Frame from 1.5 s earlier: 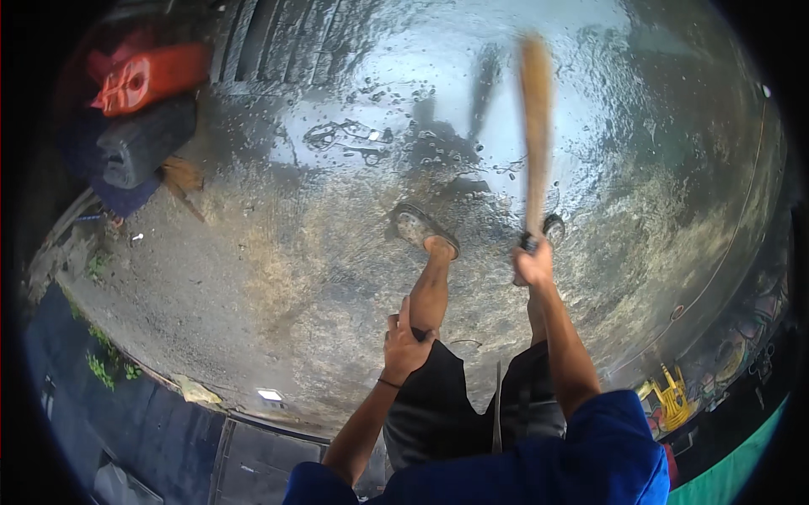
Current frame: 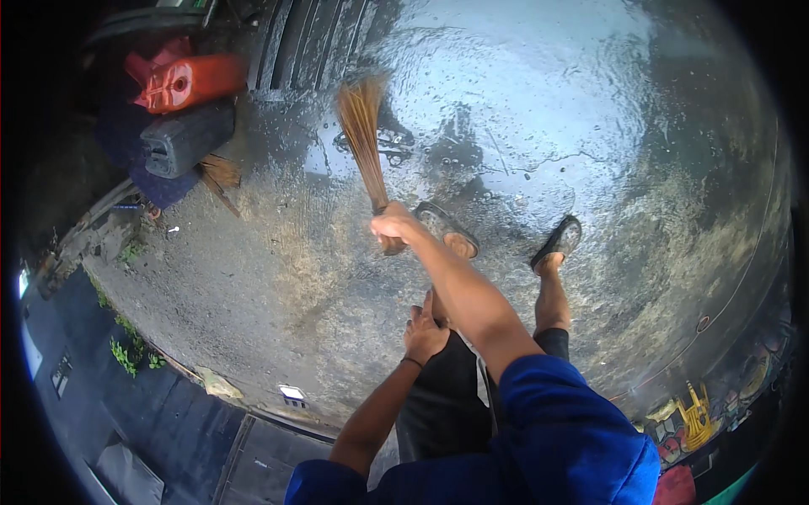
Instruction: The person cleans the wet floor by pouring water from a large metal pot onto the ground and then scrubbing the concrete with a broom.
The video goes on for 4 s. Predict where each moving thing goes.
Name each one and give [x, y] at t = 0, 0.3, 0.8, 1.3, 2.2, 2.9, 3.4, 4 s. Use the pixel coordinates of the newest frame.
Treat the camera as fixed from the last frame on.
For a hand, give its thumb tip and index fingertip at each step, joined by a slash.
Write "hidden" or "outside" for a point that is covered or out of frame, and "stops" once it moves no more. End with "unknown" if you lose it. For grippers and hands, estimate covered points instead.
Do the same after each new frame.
brown stick broom: [369, 162] [516, 164] [680, 388] [682, 296] [768, 162] [715, 95] [723, 64] [627, 57]
left hand: [448, 323]/[433, 293] [462, 312]/[439, 284] [553, 255]/[538, 238] [573, 245]/[569, 254] [731, 182]/[710, 152] [749, 206]/[731, 178] [742, 161]/[719, 135] [720, 141]/[691, 114]
right hand: [382, 225]/[391, 225] [546, 281]/[547, 279] [660, 373]/[656, 373] [665, 338]/[662, 341] [762, 178]/[762, 182] [738, 157]/[734, 149] [718, 84]/[718, 88] [690, 99]/[678, 90]

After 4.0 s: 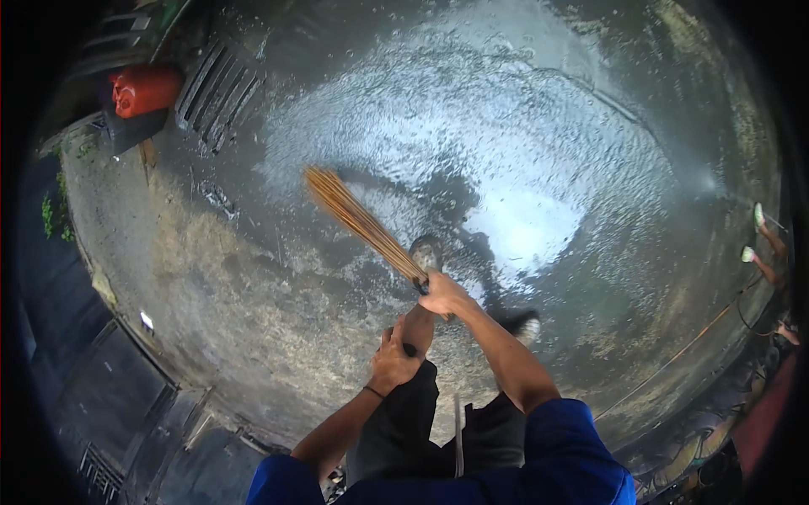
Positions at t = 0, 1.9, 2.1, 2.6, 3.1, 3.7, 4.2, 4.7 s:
brown stick broom: [370, 231] [361, 62] [300, 111] outside [271, 90] [266, 96] [449, 137] [502, 469]
left hand: [422, 353]/[401, 314] [344, 177]/[326, 149] [343, 211]/[326, 187] [367, 216]/[350, 194] [371, 230]/[356, 210] [348, 233]/[334, 210] [322, 238]/[310, 220] [270, 281]/[269, 274]
right hand: [427, 299]/[430, 281] [402, 88]/[411, 86] [343, 150]/[351, 140] [387, 8]/[391, 11] [303, 126]/[308, 121] [274, 136]/[282, 138] [447, 246]/[454, 244] [464, 447]/[461, 449]

